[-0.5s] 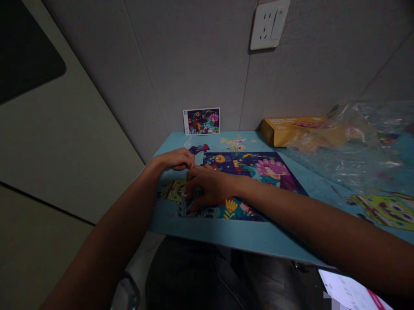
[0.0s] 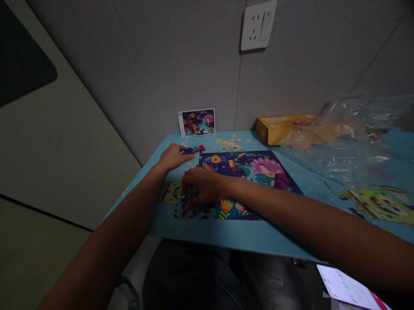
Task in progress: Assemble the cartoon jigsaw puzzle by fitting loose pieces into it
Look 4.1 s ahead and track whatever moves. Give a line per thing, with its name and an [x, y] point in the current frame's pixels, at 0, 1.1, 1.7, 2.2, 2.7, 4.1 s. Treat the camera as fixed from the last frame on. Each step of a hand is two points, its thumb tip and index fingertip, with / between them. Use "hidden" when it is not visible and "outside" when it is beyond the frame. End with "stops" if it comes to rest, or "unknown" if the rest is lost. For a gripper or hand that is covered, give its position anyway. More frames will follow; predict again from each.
dark purple corner puzzle piece: [188, 152] [188, 152] [188, 152] [193, 153] [193, 152] [197, 153]
left hand: [193, 156]/[186, 150] [193, 162]/[185, 163] [189, 168]/[181, 169] [194, 159]/[189, 160] [193, 165]/[187, 164] [195, 156]/[196, 146]
right hand: [186, 210]/[184, 193] [196, 164]/[201, 168] [192, 167]/[197, 172] [197, 158]/[199, 162] [202, 161]/[195, 159] [203, 155]/[202, 157]

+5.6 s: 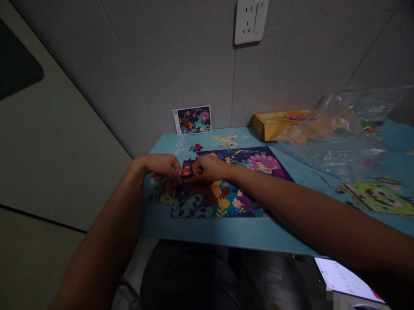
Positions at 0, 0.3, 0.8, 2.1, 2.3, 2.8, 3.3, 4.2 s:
left hand: [183, 186]/[173, 180] [182, 188]/[171, 184] [185, 181]/[175, 178] [185, 196]/[176, 186] [181, 199]/[188, 184] [182, 200]/[182, 188] [189, 150]/[186, 148] [193, 157]/[193, 157]
right hand: [190, 182]/[201, 179] [190, 182]/[201, 178] [181, 198]/[193, 192] [202, 145]/[211, 156] [202, 145]/[211, 156] [204, 141]/[210, 153] [205, 139]/[208, 151] [202, 142]/[205, 154]

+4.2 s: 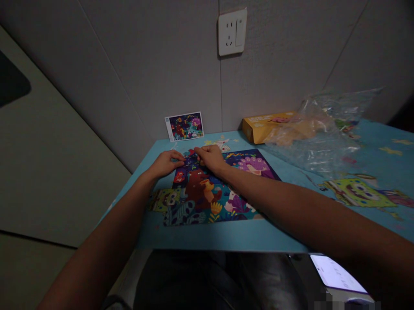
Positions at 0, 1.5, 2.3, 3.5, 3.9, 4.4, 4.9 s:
red and teal puzzle piece: [191, 152] [183, 160] hidden [168, 197] [172, 197] stops
left hand: [186, 163]/[186, 163] [186, 151]/[188, 147] [192, 159]/[191, 162] [184, 147]/[183, 158] [189, 155]/[186, 164] [188, 156]/[186, 163] [190, 157]/[196, 160]
right hand: [194, 148]/[197, 160] [187, 156]/[193, 164] [179, 187]/[187, 189] [175, 191]/[185, 193] [178, 192]/[192, 192] [184, 196]/[194, 194] [210, 193]/[208, 171]

